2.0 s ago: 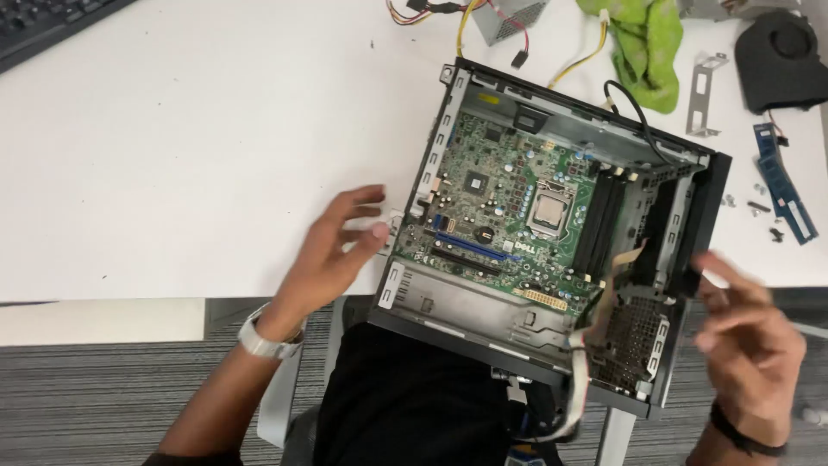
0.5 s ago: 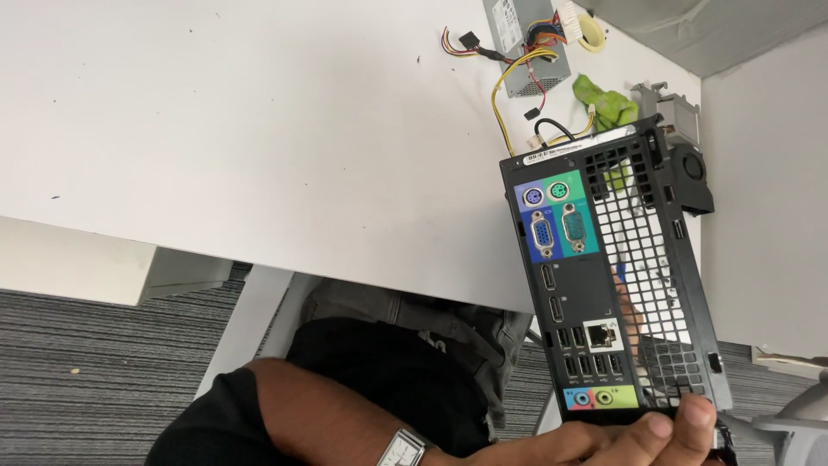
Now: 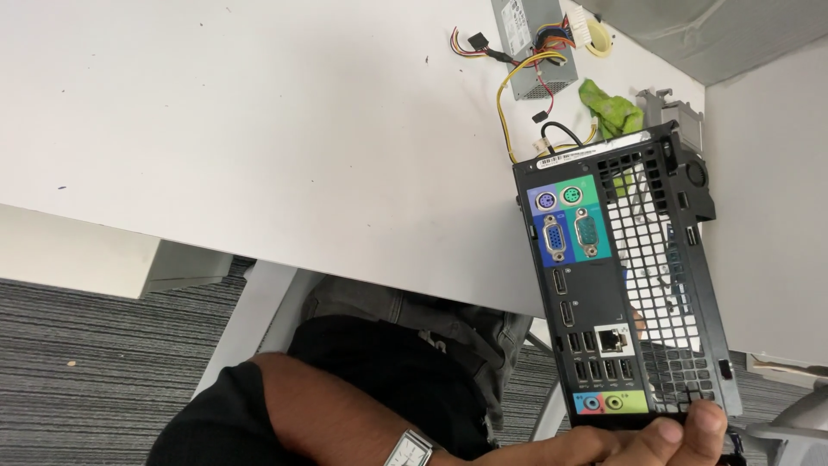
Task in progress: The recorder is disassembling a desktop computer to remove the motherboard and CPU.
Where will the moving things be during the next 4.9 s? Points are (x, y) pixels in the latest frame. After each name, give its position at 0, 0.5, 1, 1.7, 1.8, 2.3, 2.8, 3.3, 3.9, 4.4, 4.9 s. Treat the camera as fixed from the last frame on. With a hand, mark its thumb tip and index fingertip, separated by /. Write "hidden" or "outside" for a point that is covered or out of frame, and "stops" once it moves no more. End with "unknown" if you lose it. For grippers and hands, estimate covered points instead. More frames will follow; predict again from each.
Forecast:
open black desktop computer case: (624, 282) (639, 312) (722, 373) (763, 377) (752, 371) (767, 376) stops
blue-handled screwdriver: hidden hidden (737, 349) (737, 349) (737, 349) (699, 339) (756, 426) (633, 417) (624, 414) (618, 402) (606, 409)
right hand: (636, 343)/(617, 304) (659, 368)/(653, 321) (699, 404)/(725, 355) (699, 389)/(743, 349) (695, 387)/(740, 346) (705, 352)/(719, 352) (780, 442)/(786, 439) (627, 445)/(637, 421) (621, 445)/(623, 422) (631, 436)/(628, 412) (596, 433)/(611, 407)

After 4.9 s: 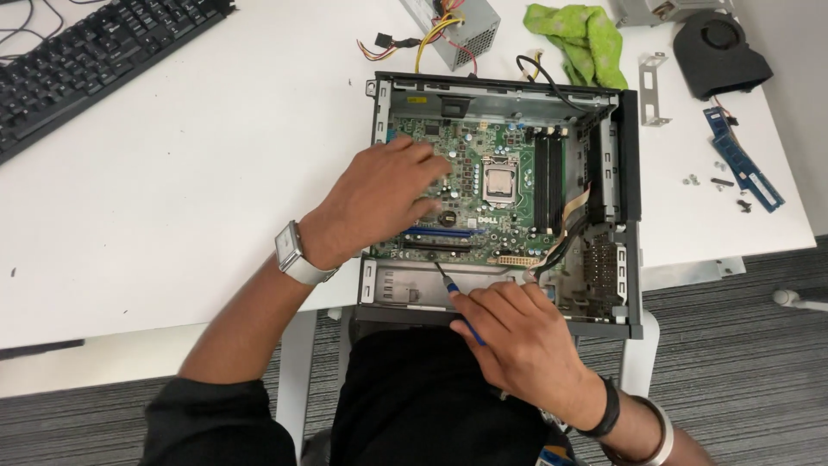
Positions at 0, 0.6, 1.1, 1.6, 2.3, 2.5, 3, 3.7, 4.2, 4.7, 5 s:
open black desktop computer case: (499, 207) (506, 206) (505, 206) (507, 225) (513, 224) (514, 227) (523, 231) stops
blue-handled screwdriver: (459, 302) (482, 301) (503, 285) (560, 309) (632, 203) (639, 192) (562, 216) (618, 160) (681, 86) stops
left hand: (439, 213)/(444, 177) (389, 226)/(389, 192) (376, 225)/(375, 221) (422, 293)/(410, 259) (520, 389)/(482, 334) (509, 409)/(490, 320) (457, 228)/(454, 206) (499, 237)/(521, 195) (505, 233)/(517, 197) (501, 242)/(514, 196) (500, 246)/(516, 195)
right hand: (455, 328)/(455, 298) (476, 322)/(481, 297) (492, 291)/(502, 275) (578, 333)/(572, 307) (687, 217)/(667, 202) (693, 207)/(668, 196) (603, 207)/(569, 206) (693, 94)/(633, 137) (704, 106)/(639, 146) (703, 105)/(642, 139) (691, 108)/(637, 143)

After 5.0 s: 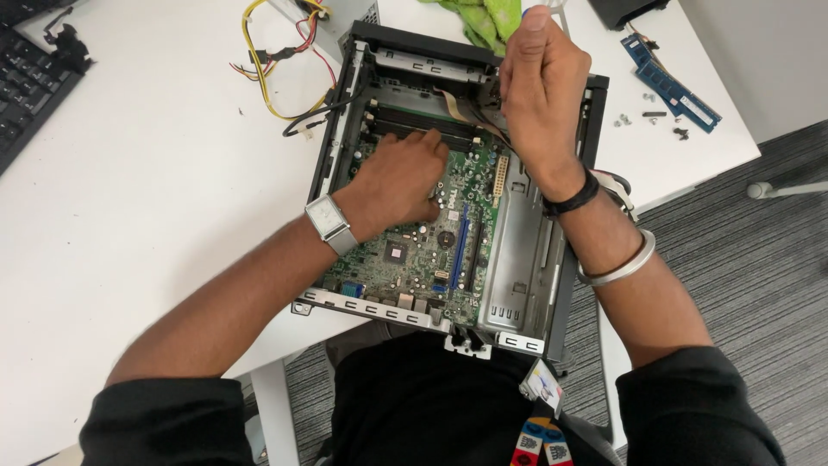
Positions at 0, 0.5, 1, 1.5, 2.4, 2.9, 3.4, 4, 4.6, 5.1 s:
blue-handled screwdriver: (534, 9) (535, 11) (536, 15) (442, 126) (413, 152) (413, 118) (419, 155) (414, 146) (419, 117) (442, 124)
left hand: (428, 216)/(430, 161) (421, 161)/(432, 145) (427, 167)/(431, 149) (404, 85)/(402, 84) (409, 89)/(397, 91) (401, 83)/(390, 85) (414, 109)/(407, 101) (368, 145)/(375, 140) (380, 177)/(381, 158) (426, 177)/(416, 156)
right hand: (538, 27)/(512, 77) (546, 27)/(514, 78) (544, 27)/(514, 77) (419, 132)/(452, 137) (432, 169)/(443, 156) (423, 127)/(434, 115) (440, 168)/(415, 161) (410, 194)/(433, 168) (402, 137)/(391, 136) (428, 78)/(438, 126)

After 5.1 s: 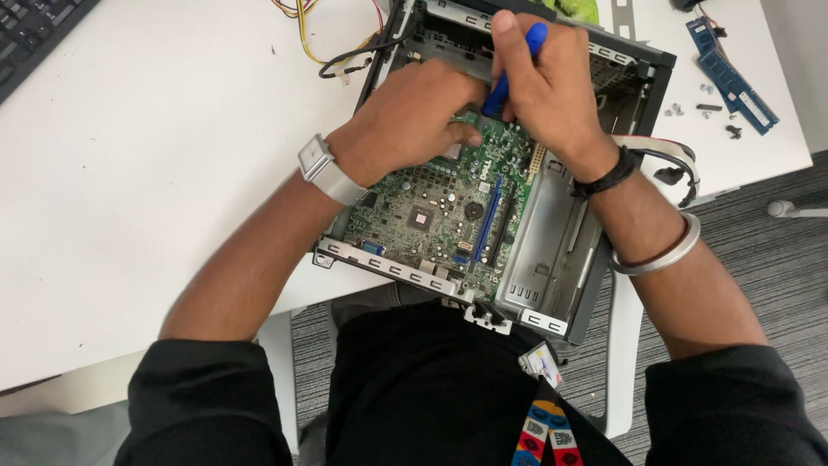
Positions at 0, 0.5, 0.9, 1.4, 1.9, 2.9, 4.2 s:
blue-handled screwdriver: (510, 75) (503, 91) (509, 84) (542, 75) (539, 76) (525, 87) (537, 127)
left hand: (476, 135)/(469, 111) (493, 140)/(486, 119) (490, 123)/(489, 117) (461, 82)/(458, 79) (421, 105)/(424, 107) (448, 150)/(459, 125) (445, 149)/(452, 128)
right hand: (507, 17)/(502, 78) (490, 76)/(501, 77) (514, 65)/(518, 73) (597, 30)/(577, 31) (586, 31)/(569, 40) (540, 47)/(535, 56) (555, 120)/(556, 106)

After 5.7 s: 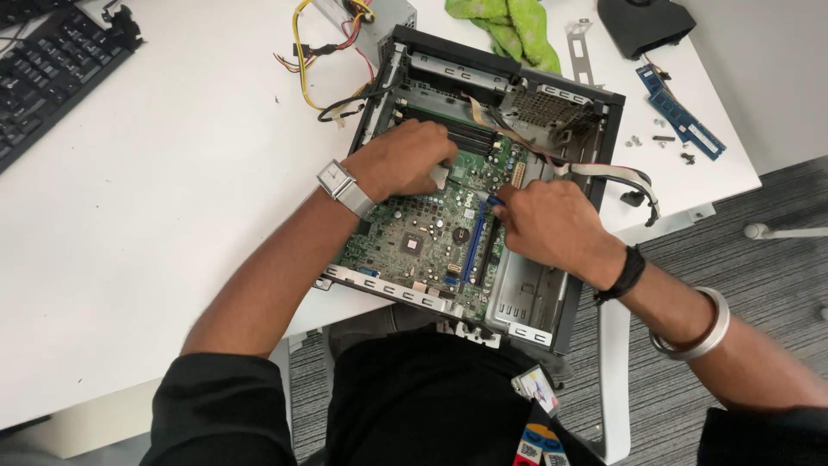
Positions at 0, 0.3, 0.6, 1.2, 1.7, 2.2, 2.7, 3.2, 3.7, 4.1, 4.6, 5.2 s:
blue-handled screwdriver: (489, 197) (490, 192) (487, 195) (685, 124) (628, 163) (623, 151) (618, 146) (614, 140) (614, 142) (617, 141) (620, 145) (629, 137)
left hand: (427, 184)/(443, 163) (426, 180)/(430, 164) (427, 178)/(434, 165) (431, 189)/(441, 167) (436, 187)/(442, 167) (427, 187)/(434, 166) (409, 190)/(432, 173) (400, 191)/(428, 180) (433, 195)/(443, 162) (432, 197)/(444, 172) (430, 197)/(437, 162) (438, 198)/(453, 166)
right hand: (503, 211)/(515, 209) (499, 205)/(512, 206) (495, 205)/(506, 205) (687, 132)/(685, 127) (616, 165)/(640, 154) (613, 158)/(633, 150) (615, 155)/(628, 148) (612, 152)/(627, 145) (615, 154)/(632, 149) (613, 152)/(628, 151) (621, 150)/(631, 156) (637, 149)/(648, 150)

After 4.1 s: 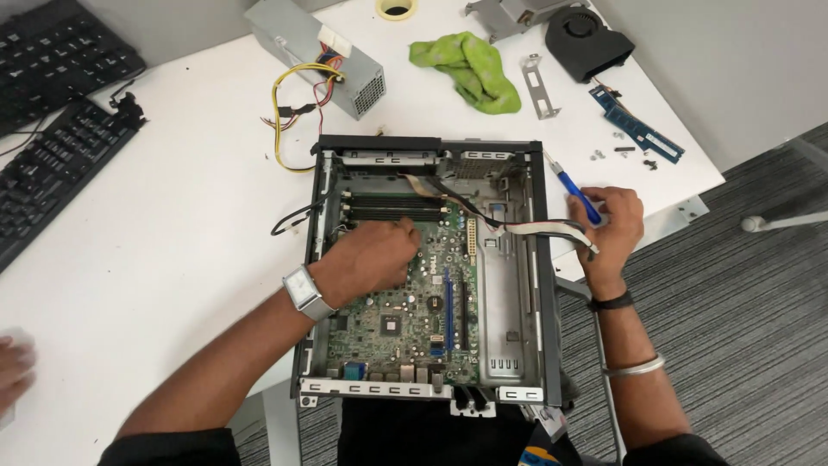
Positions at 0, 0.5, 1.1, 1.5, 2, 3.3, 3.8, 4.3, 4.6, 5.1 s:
blue-handled screwdriver: (572, 186) (575, 190) (582, 183) (584, 180) (592, 179) (601, 180) (652, 154) (423, 213) (405, 208) (409, 245)
left hand: (394, 270)/(403, 244) (393, 271)/(395, 235) (400, 272)/(409, 238) (397, 273)/(413, 242) (399, 278)/(418, 252) unknown
right hand: (570, 198)/(585, 195) (577, 195)/(589, 199) (591, 194)/(603, 194) (594, 194)/(606, 193) (601, 195)/(613, 193) (616, 189)/(624, 186) (701, 149)/(679, 151) (429, 209)/(432, 195) (408, 215)/(406, 200) (415, 253)/(411, 238)

